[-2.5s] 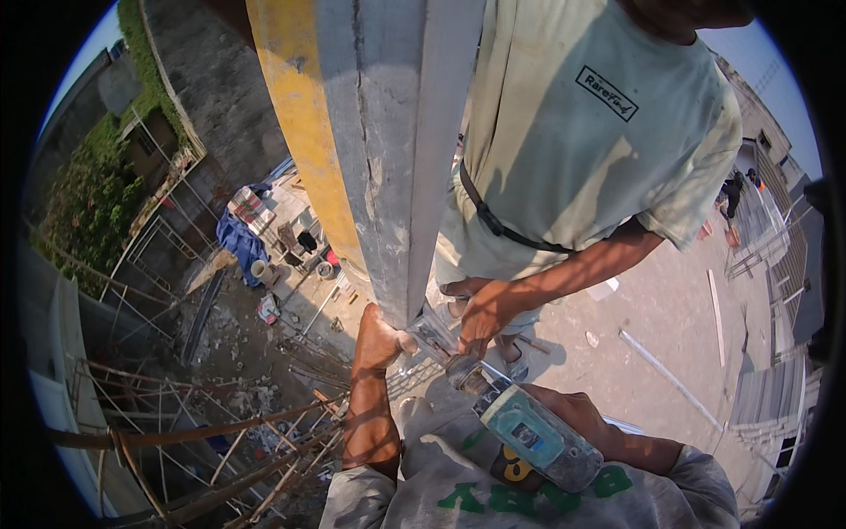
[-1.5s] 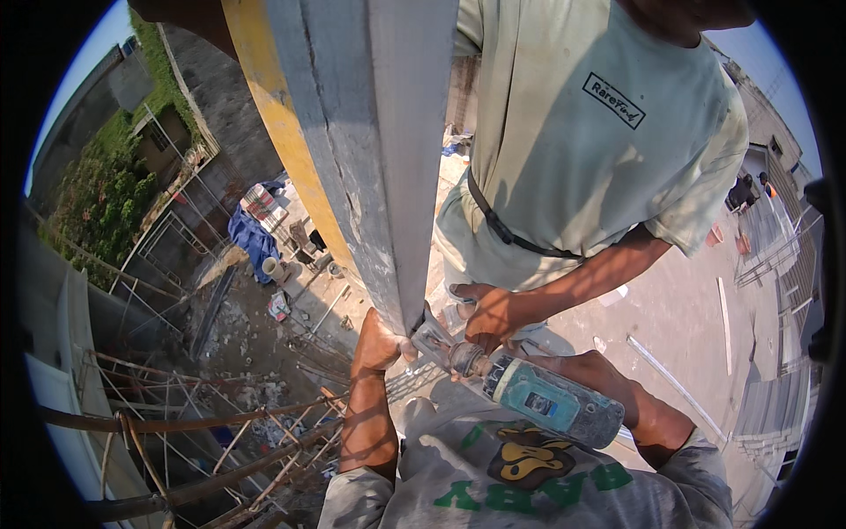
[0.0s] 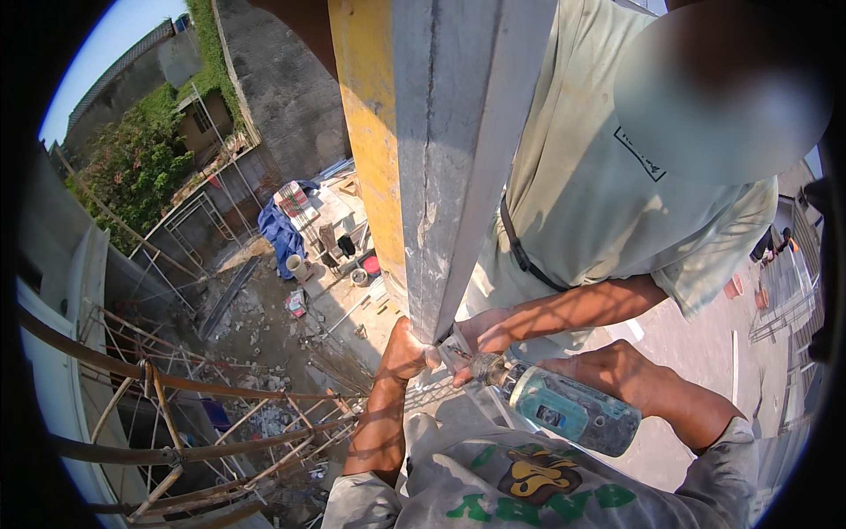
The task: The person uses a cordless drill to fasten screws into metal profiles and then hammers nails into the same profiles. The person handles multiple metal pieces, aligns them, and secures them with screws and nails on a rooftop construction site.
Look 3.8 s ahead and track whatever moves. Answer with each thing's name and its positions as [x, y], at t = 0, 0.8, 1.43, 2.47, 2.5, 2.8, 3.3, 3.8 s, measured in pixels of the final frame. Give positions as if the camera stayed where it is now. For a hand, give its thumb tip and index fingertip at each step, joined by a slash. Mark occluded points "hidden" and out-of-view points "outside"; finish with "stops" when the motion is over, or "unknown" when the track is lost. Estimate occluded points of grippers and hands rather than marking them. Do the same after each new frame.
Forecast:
left hand: [449, 339]/[446, 325] [455, 344]/[449, 321] [457, 344]/[450, 317] [461, 356]/[453, 330] [462, 357]/[453, 332] [458, 361]/[447, 331] [453, 349]/[443, 326] [449, 349]/[444, 332]
right hand: [573, 420]/[543, 368] [576, 423]/[547, 383] [578, 420]/[546, 370] [575, 430]/[544, 383] [574, 433]/[543, 386] [565, 436]/[535, 387] [559, 419]/[526, 366] [562, 423]/[529, 370]

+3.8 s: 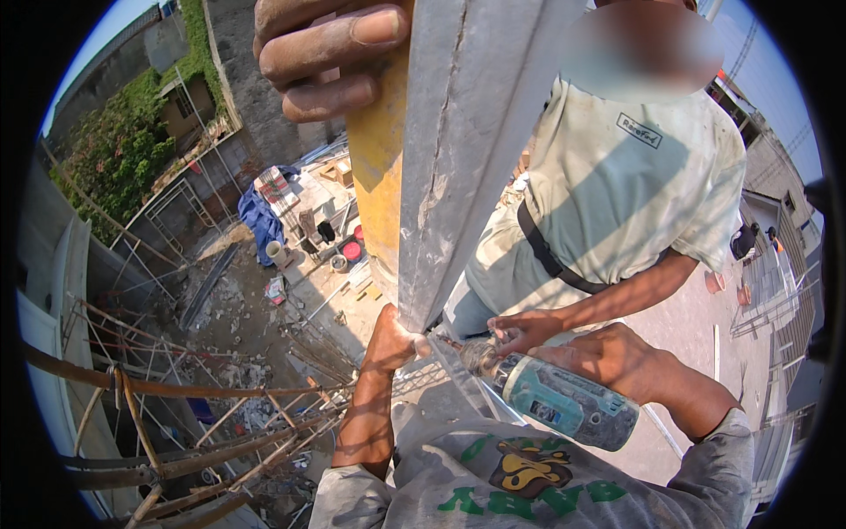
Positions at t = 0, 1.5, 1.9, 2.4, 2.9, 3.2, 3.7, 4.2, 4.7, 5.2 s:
teal cordless drill: [563, 401] [562, 415] [563, 417] [563, 416] [565, 416] [556, 416] [544, 423] [540, 425] [561, 434] [558, 435]
left hand: [436, 331]/[430, 313] [449, 345]/[440, 324] [441, 336]/[442, 328] [437, 329]/[440, 325] [440, 328]/[440, 325] [440, 334]/[440, 329] [444, 343]/[442, 327] [429, 330]/[430, 320] [386, 353]/[403, 294] [390, 394]/[387, 388]
right hand: [564, 411]/[528, 352] [575, 399]/[545, 369] [579, 392]/[544, 370] [581, 386]/[543, 368] [583, 384]/[542, 366] [578, 383]/[535, 368] [570, 391]/[530, 375] [563, 396]/[532, 383] [570, 420]/[549, 389] [558, 459]/[553, 432]

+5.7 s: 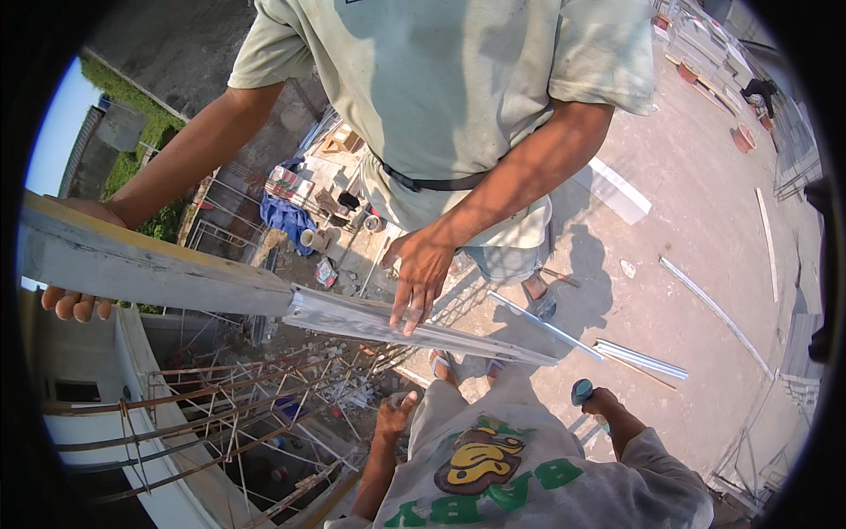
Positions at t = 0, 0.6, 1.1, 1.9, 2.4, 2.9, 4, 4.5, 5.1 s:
teal cordless drill: [584, 394] [587, 406] [624, 364] [685, 356] [693, 373] [604, 312] [608, 304] stops
long silver metal profile: [545, 325] [545, 325] [545, 325] [545, 325] [545, 325] [545, 325] [571, 353] [582, 318] [663, 355]
silver metal profile: [642, 357] [642, 357] [642, 357] [642, 357] [642, 357] [642, 357] [613, 349] [630, 254] [674, 344]
left hand: [414, 395]/[412, 404] [431, 393]/[426, 403] [486, 390]/[481, 387] outside [596, 409]/[596, 410] [598, 375]/[591, 384] [600, 369]/[599, 370] [643, 363]/[623, 373] [711, 356]/[685, 374]
right hand: [585, 413]/[591, 407] [582, 425]/[585, 423] [626, 381]/[624, 374] [684, 373]/[680, 363] [698, 392]/[692, 380] [614, 317]/[607, 304] [627, 345]/[625, 336] [608, 212]/[585, 207] [674, 354]/[648, 354]

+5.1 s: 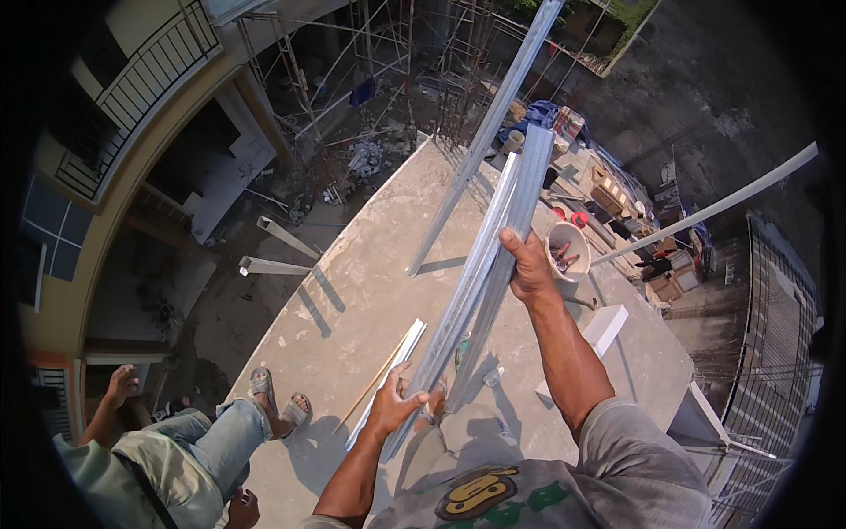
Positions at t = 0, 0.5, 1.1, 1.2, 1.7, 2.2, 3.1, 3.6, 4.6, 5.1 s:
long silver metal profile: [457, 304] [445, 391] [407, 481] [403, 477] [466, 429] [453, 415] [447, 334] [455, 313] [450, 298] [450, 302]
silver metal profile: [512, 245] [577, 354] [600, 367] [600, 369] [621, 333] [609, 352] [500, 226] [504, 228] [500, 233] [502, 236]
left hand: [433, 397]/[409, 362] [430, 401]/[425, 375] [433, 455]/[426, 451] [430, 453]/[426, 443] [466, 464]/[448, 424] [463, 439]/[436, 417] [485, 353]/[471, 360] [484, 308]/[474, 313] [473, 286]/[462, 280] [475, 289]/[462, 279]
right hand: [506, 233]/[497, 222] [551, 372]/[546, 319] [537, 421]/[524, 403] [531, 423]/[516, 405] [505, 425]/[489, 412] [493, 424]/[481, 412] [569, 295]/[572, 288] [537, 258]/[537, 257] [562, 269]/[565, 269] [523, 300]/[526, 299]

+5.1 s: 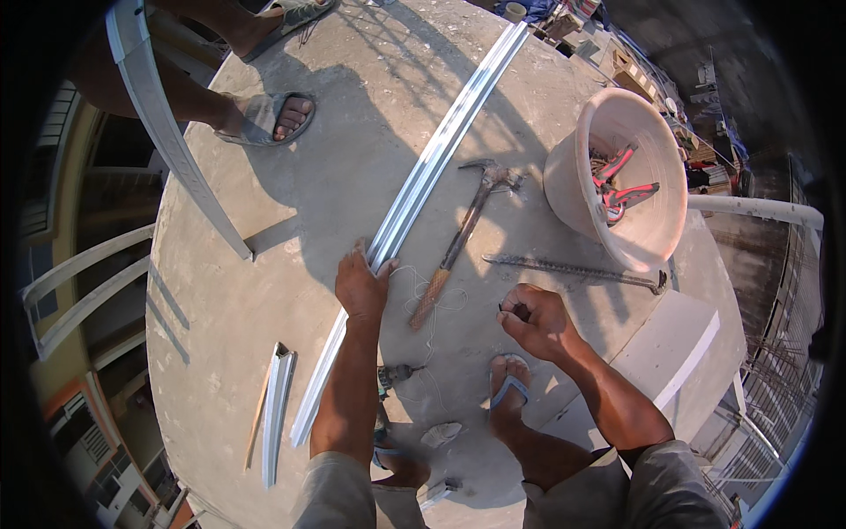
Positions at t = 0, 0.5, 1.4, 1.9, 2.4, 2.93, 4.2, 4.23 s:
teal cordless drill: [389, 384] [389, 384] [415, 487] outside outside outside [431, 365] [432, 356]
long silver metal profile: [368, 271] [345, 355] stops
silver metal profile: [453, 126] [441, 161] stops
small dark screw: [517, 312] [434, 358] [375, 412] [322, 455] [294, 428] [260, 480] hidden hidden
left hand: [393, 263]/[361, 243] [423, 350]/[430, 351] [330, 428]/[349, 430] [260, 442]/[312, 418] [260, 426]/[280, 412] [233, 473]/[256, 455] [397, 294]/[410, 290] [397, 290]/[409, 285]
right hand: [502, 318]/[509, 315] [428, 361]/[437, 351] [423, 516]/[423, 473] outside outside outside [457, 425]/[449, 361] [455, 413]/[444, 351]

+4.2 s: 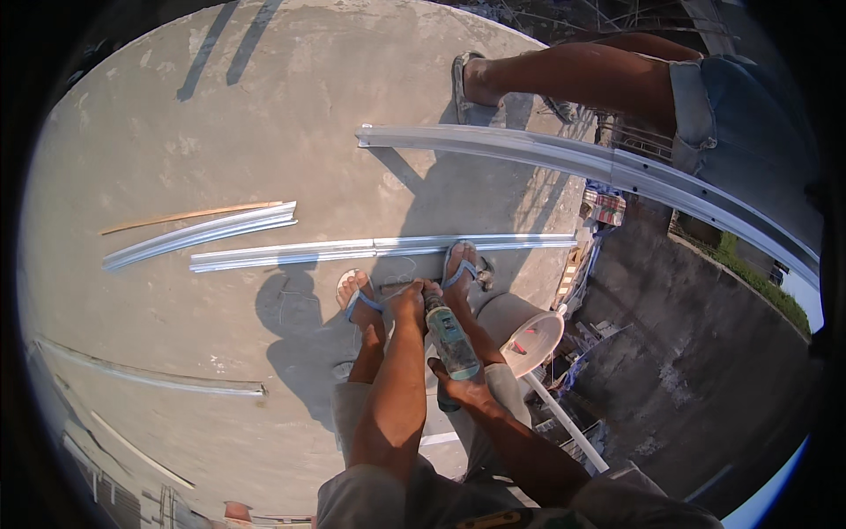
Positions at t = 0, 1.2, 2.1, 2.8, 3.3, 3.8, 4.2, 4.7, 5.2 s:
teal cordless drill: [451, 341] [456, 275] [452, 275] [435, 256] [436, 251] [434, 250] [432, 250] [470, 279] [466, 382]
left hand: [419, 277]/[429, 283] [423, 252]/[434, 254] [418, 251]/[429, 258] [457, 261]/[435, 267] [450, 264]/[436, 269] [448, 264]/[430, 266] [445, 261]/[428, 265] [392, 276]/[372, 271] [476, 308]/[464, 306]
right hand: [428, 367]/[443, 338] [444, 307]/[448, 294] [438, 313]/[444, 283] [434, 312]/[444, 280] [430, 311]/[444, 278] [430, 307]/[442, 274] [428, 303]/[440, 269] [440, 300]/[446, 287] [426, 393]/[422, 385]

